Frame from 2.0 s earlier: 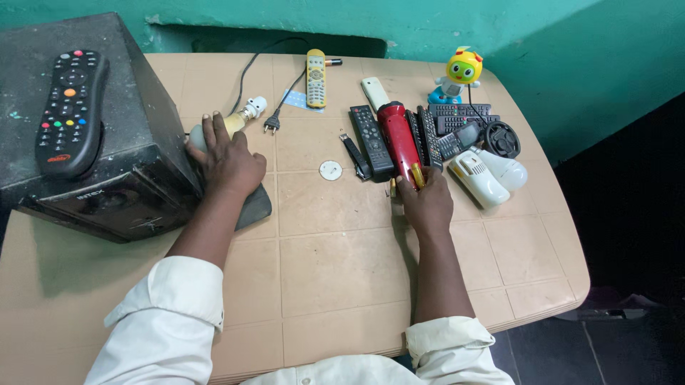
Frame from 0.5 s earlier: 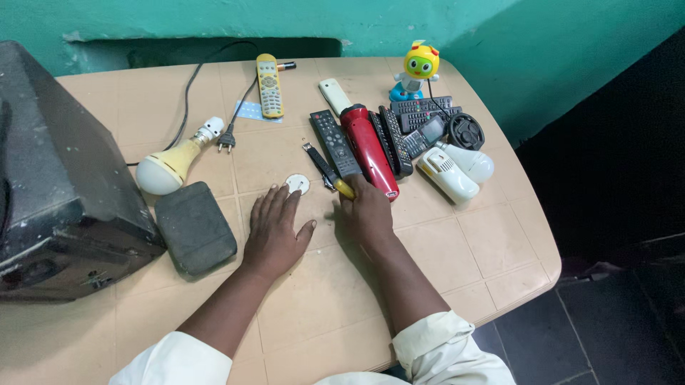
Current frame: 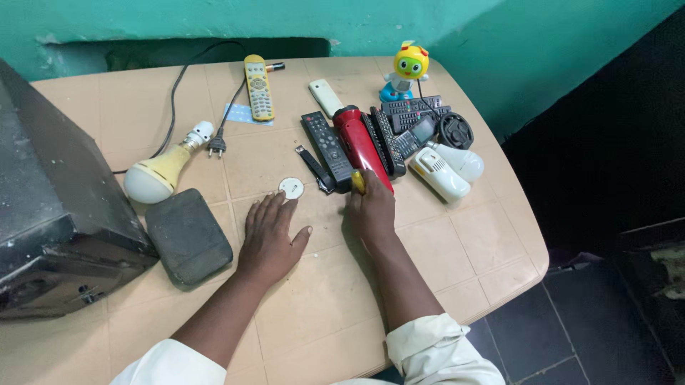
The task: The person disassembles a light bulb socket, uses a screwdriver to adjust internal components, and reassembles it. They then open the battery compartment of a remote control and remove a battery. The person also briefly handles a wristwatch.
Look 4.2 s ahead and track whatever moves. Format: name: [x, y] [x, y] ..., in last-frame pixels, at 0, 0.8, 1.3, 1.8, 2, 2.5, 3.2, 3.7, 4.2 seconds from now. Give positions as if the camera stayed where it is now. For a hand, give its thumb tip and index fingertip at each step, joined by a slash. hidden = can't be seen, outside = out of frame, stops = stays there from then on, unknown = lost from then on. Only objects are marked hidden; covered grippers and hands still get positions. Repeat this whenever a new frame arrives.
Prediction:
yellow-handled screwdriver: [359, 185] [342, 178] [321, 187] [335, 173] [333, 183] [320, 192] [330, 190] [327, 193] [340, 185]
black wristwatch: [319, 175] [319, 175] [315, 165] [320, 177] [312, 195] [301, 201] [311, 206] stops
left hand: [308, 231]/[292, 197] [309, 226]/[296, 198] [308, 224]/[292, 195] [300, 215]/[290, 193] [302, 213]/[296, 190] [304, 217]/[295, 187] [306, 218]/[301, 200] [303, 215]/[298, 201] [310, 220]/[313, 211]
right hand: [356, 189]/[357, 173] [341, 183]/[347, 165] [326, 189]/[317, 160] [329, 184]/[333, 168] [319, 187]/[314, 175] [311, 193]/[300, 188] [322, 190]/[318, 201] [316, 197]/[310, 196] [320, 184]/[321, 167]

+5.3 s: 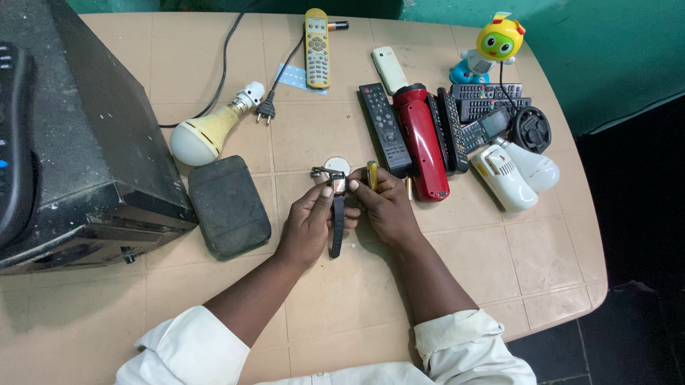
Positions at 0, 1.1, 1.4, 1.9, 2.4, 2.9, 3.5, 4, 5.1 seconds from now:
black wristwatch: [338, 186] [341, 189] [341, 189] [342, 192] [341, 192] [345, 194] [346, 198] [347, 201] [341, 192]
left hand: [328, 189]/[348, 188] [335, 194]/[348, 188] [335, 194]/[346, 187] [338, 200]/[345, 187] [334, 198]/[340, 183] [338, 204]/[342, 179] [343, 210]/[342, 185] [343, 213]/[348, 190] [336, 204]/[336, 180]
right hand: [352, 181]/[348, 182] [354, 189]/[349, 192] [354, 189]/[355, 193] [355, 190]/[355, 194] [356, 189]/[356, 193] [358, 191]/[356, 190] [360, 196]/[359, 193] [361, 202]/[358, 194] [360, 195]/[354, 192]

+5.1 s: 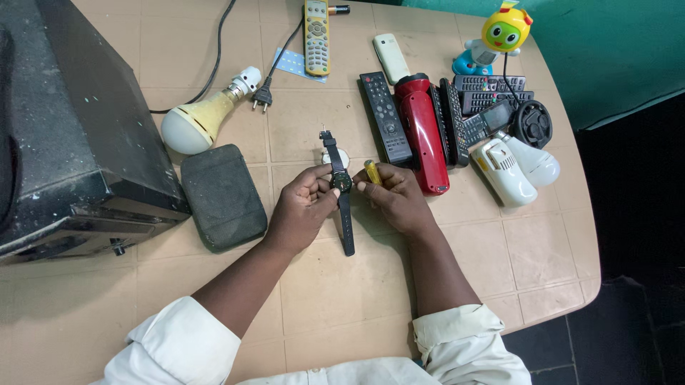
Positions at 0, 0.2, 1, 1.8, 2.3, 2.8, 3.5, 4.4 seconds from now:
right hand: [360, 186]/[354, 182] [359, 188]/[353, 182] [356, 175]/[354, 178] [357, 185]/[355, 174] [370, 181]/[361, 174] [357, 177]/[355, 178] [355, 174]/[355, 180] [356, 172]/[355, 182]

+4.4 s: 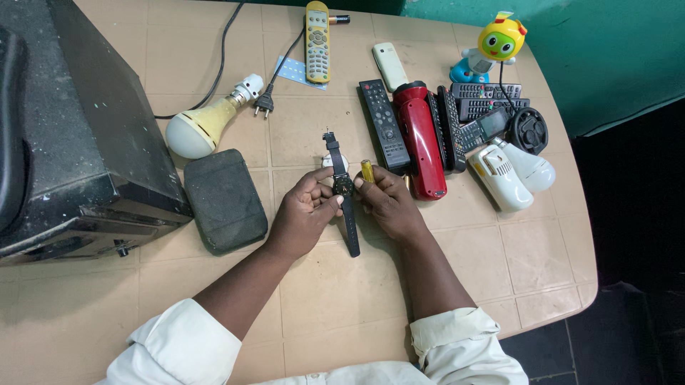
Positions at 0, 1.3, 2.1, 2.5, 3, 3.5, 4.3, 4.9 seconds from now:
black wristwatch: [344, 185] [344, 185] [344, 185] [343, 186] [344, 187] [342, 183] [340, 184] [334, 174]
left hand: [339, 201]/[336, 172] [340, 201]/[337, 171] [339, 201]/[338, 170] [340, 200]/[337, 170] [339, 201]/[337, 171] [336, 198]/[333, 169] [335, 198]/[332, 169] [329, 189]/[326, 160]

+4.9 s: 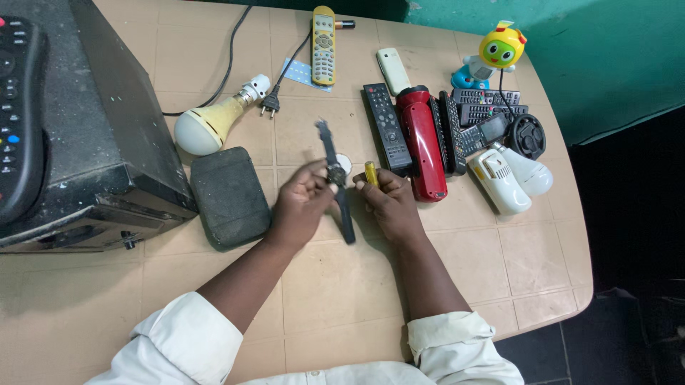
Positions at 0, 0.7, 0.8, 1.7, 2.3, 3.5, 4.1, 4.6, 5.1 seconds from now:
yellow-handled screwdriver: [371, 178] [357, 180] [363, 178] [358, 175] [410, 159] [380, 173] [386, 178] [377, 179] [374, 178]
black wristwatch: [336, 175] [320, 162] [309, 155] [271, 130] [264, 130] [265, 139] stops
black remote with cream back: [387, 127] [387, 127] [387, 127] [387, 127] [387, 127] [383, 132] [339, 140] [335, 139] [328, 144]
left hand: [331, 189]/[328, 161] [322, 181]/[313, 144] [313, 172]/[300, 134] [262, 147]/[264, 119] [270, 151]/[266, 138] [345, 200]/[324, 158] [349, 193]/[327, 145] [351, 200]/[321, 140] [346, 193]/[321, 145]
right hand: [358, 184]/[356, 185] [346, 189]/[345, 164] [348, 179]/[348, 163] [345, 181]/[344, 177] [403, 168]/[404, 156] [375, 175]/[395, 151] [376, 162]/[356, 157] [361, 170]/[344, 163] [354, 177]/[343, 171]

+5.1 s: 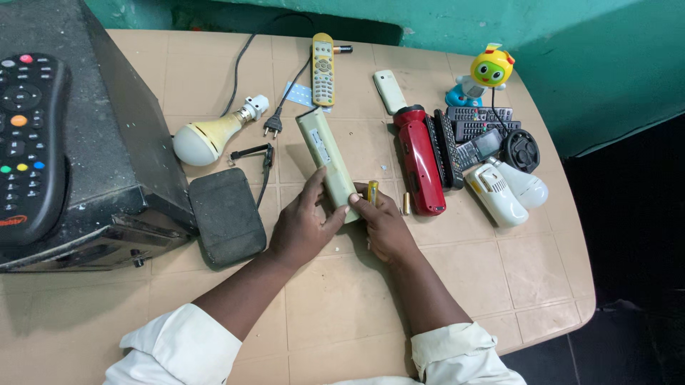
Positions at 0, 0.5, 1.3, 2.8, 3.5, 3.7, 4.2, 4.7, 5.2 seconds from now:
yellow-handled screwdriver: [372, 196] [366, 203] [390, 214] [386, 221] [383, 216] [385, 219] [381, 224] [397, 213] [408, 207]
black remote with cream back: [327, 164] [338, 176] stops
left hand: [346, 210]/[320, 165] [342, 211]/[334, 195] [352, 238]/[343, 192] [351, 239]/[341, 194] [351, 238]/[340, 192] [352, 238]/[340, 191] [351, 237]/[340, 189] [353, 238]/[334, 180] [352, 237]/[340, 186]
right hand: [353, 195]/[342, 189] [350, 205]/[348, 208] [377, 201]/[371, 215] [359, 213]/[366, 218] [359, 224]/[356, 217] [359, 226]/[355, 219] [354, 227]/[351, 214] [362, 204]/[360, 193] [373, 199]/[371, 188]

